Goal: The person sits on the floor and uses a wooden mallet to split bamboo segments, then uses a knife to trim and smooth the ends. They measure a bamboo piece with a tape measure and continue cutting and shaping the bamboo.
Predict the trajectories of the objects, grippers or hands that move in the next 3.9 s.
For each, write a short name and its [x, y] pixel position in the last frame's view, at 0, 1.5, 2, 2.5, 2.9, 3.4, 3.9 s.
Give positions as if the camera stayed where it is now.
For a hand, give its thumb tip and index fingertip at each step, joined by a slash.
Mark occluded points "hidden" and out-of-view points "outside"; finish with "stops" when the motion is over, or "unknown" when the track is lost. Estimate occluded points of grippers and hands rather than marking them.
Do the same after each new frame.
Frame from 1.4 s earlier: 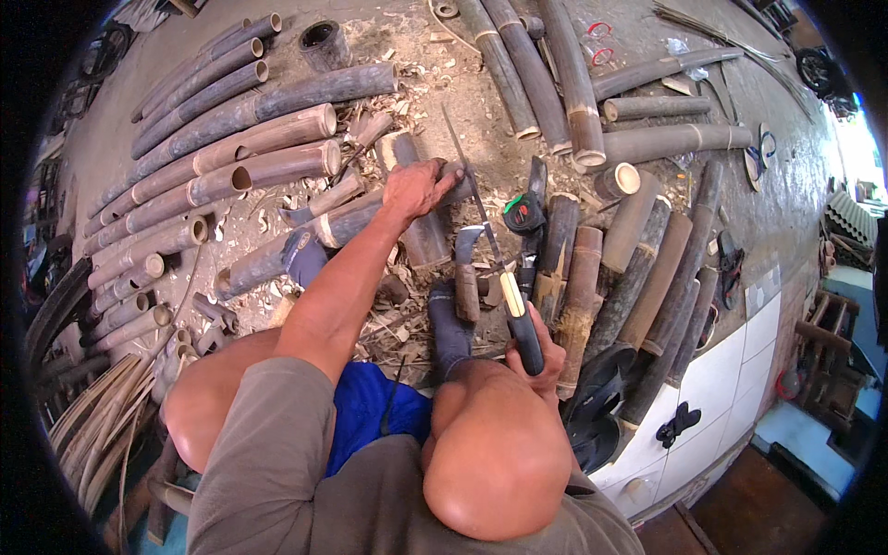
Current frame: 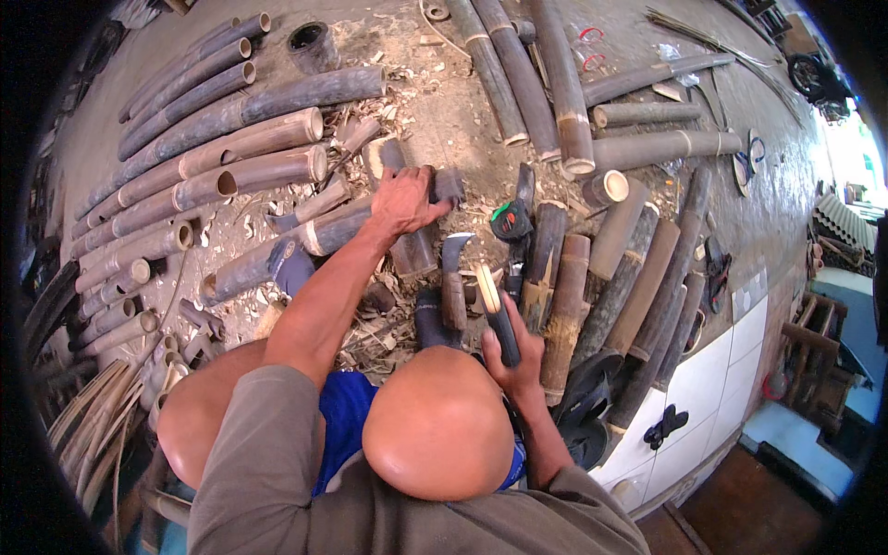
hand saw with black and yellow handle: [480, 261] [468, 191] [462, 174] [463, 175] [464, 179] [464, 179] [489, 286]
right hand: [483, 325]/[504, 287] [475, 280]/[495, 243] [472, 260]/[490, 226] [471, 256]/[490, 223] [473, 259]/[491, 224] [473, 263]/[491, 229] [497, 356]/[517, 316]

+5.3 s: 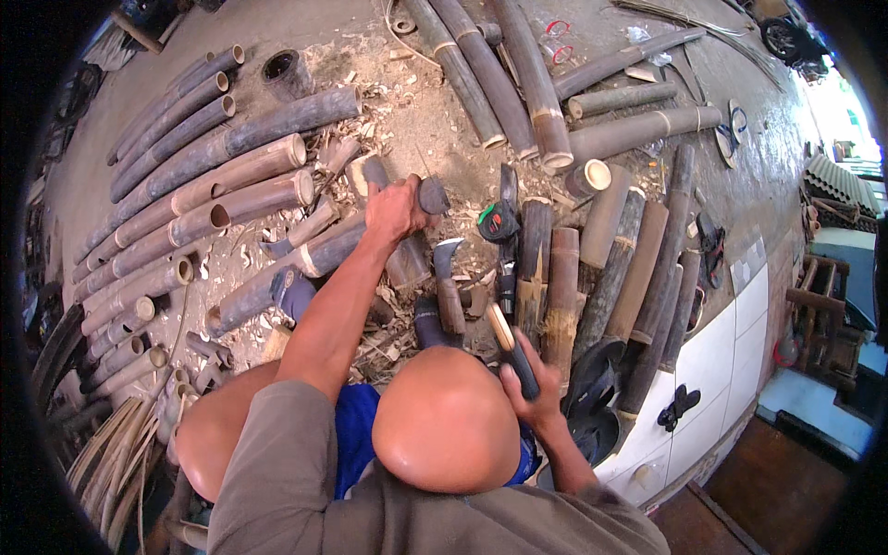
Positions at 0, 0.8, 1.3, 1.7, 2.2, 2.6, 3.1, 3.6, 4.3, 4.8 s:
hand saw with black and yellow handle: [484, 291] [449, 194] [450, 196] [453, 207] [455, 213] [476, 281] [473, 278] [473, 281] [451, 208] [476, 273]
right hand: [496, 358]/[514, 316] [461, 265]/[475, 237] [463, 260]/[480, 230] [467, 275]/[482, 243] [467, 282]/[484, 248] [487, 341]/[503, 302] [481, 337]/[497, 298] [486, 337]/[501, 300] [461, 274]/[478, 243] [492, 342]/[504, 304]

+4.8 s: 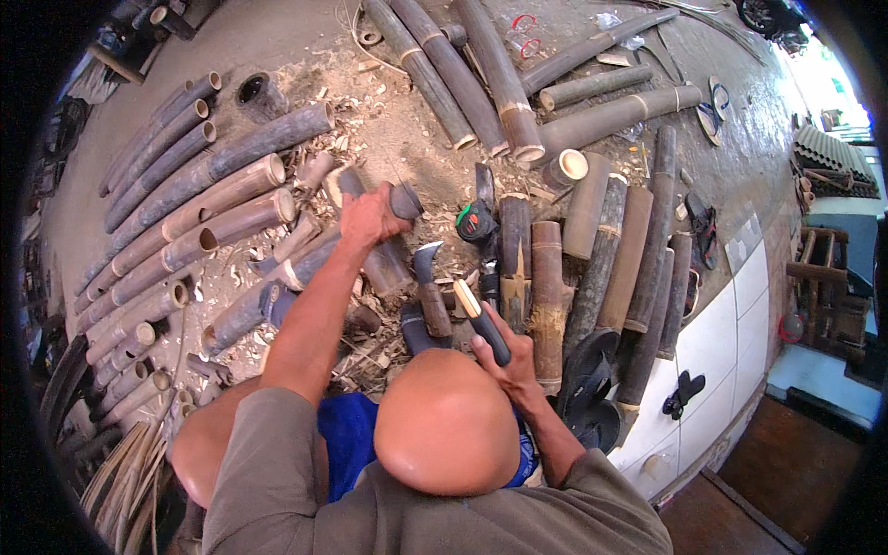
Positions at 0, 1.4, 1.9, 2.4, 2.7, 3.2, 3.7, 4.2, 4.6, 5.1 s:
hand saw with black and yellow handle: [452, 275] [423, 216] [424, 223] [426, 221] [448, 272] [450, 275] [448, 274] [447, 271] [466, 309] [463, 306]
right hand: [474, 343]/[484, 304] [441, 281]/[454, 250] [444, 286]/[456, 251] [443, 283]/[454, 253] [461, 326]/[473, 288] [465, 331]/[477, 293] [465, 330]/[476, 293] [460, 323]/[472, 287] [480, 362]/[492, 325] [475, 359]/[488, 322]

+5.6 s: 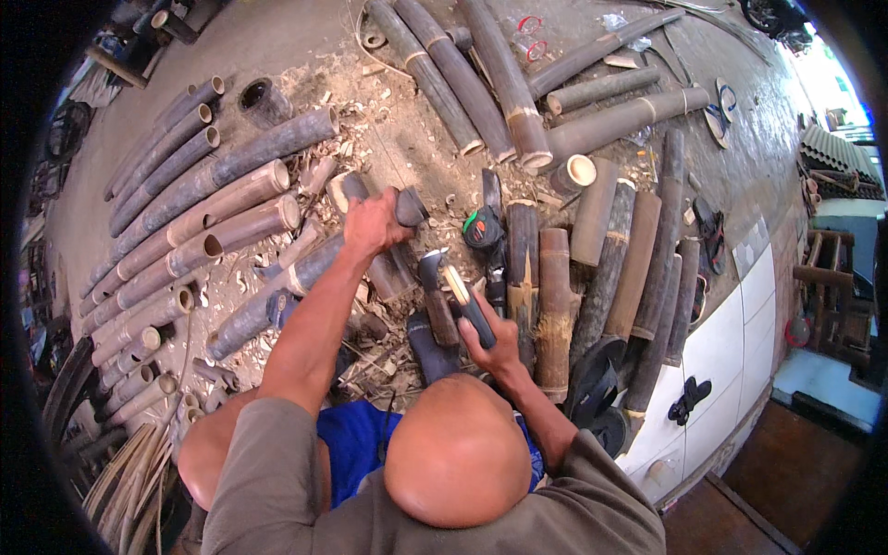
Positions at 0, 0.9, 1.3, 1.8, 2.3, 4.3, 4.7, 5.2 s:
hand saw with black and yellow handle: [443, 261] [425, 218] [586, 192] [600, 194] [603, 201] stops
dark bamboo tube with side hole: [309, 266] [303, 265] [304, 270] [302, 267] [292, 282] [302, 295] stops
long dark machete: [495, 250] [495, 250] [495, 250] [495, 250] [495, 250] [344, 217] [344, 212] [322, 218]
left hand: [410, 237]/[391, 204] [405, 229]/[393, 199] [390, 248]/[381, 197] [332, 280]/[337, 215] [256, 286]/[254, 236] [313, 316]/[302, 277] stops
right hand: [464, 326]/[477, 290] [439, 280]/[451, 247] [577, 259]/[600, 233] [555, 267]/[578, 246] [485, 283]/[489, 259] [416, 251]/[424, 235] [412, 249]/[421, 232] [395, 250]/[404, 237]

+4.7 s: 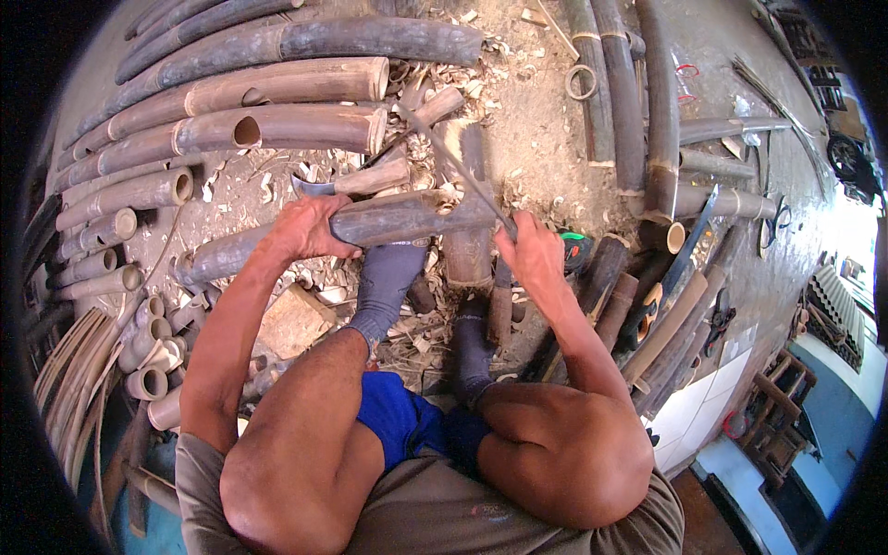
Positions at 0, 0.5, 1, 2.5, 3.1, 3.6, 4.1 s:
long dark machete: [462, 169] [445, 172] [481, 171] [439, 171] [444, 170] [479, 168] [486, 184]

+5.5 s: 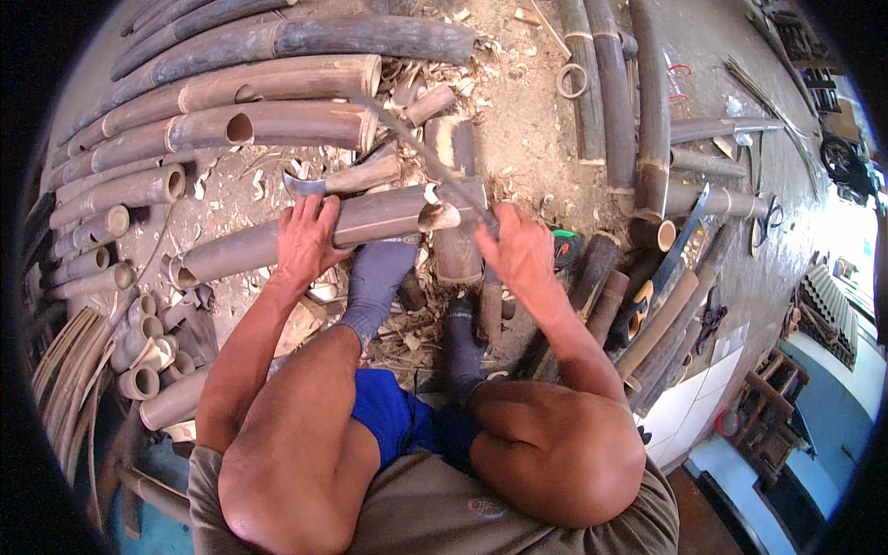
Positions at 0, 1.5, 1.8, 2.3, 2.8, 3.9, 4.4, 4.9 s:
long dark machete: [434, 162] [443, 161] [440, 164] [495, 195] [439, 163] [485, 184] [427, 169] [475, 170]
right hand: [481, 228]/[499, 215] [489, 226]/[503, 217] [486, 227]/[500, 216] [505, 228]/[521, 223] [487, 230]/[503, 218] [496, 227]/[512, 222] [477, 231]/[496, 220] [487, 233]/[508, 227]

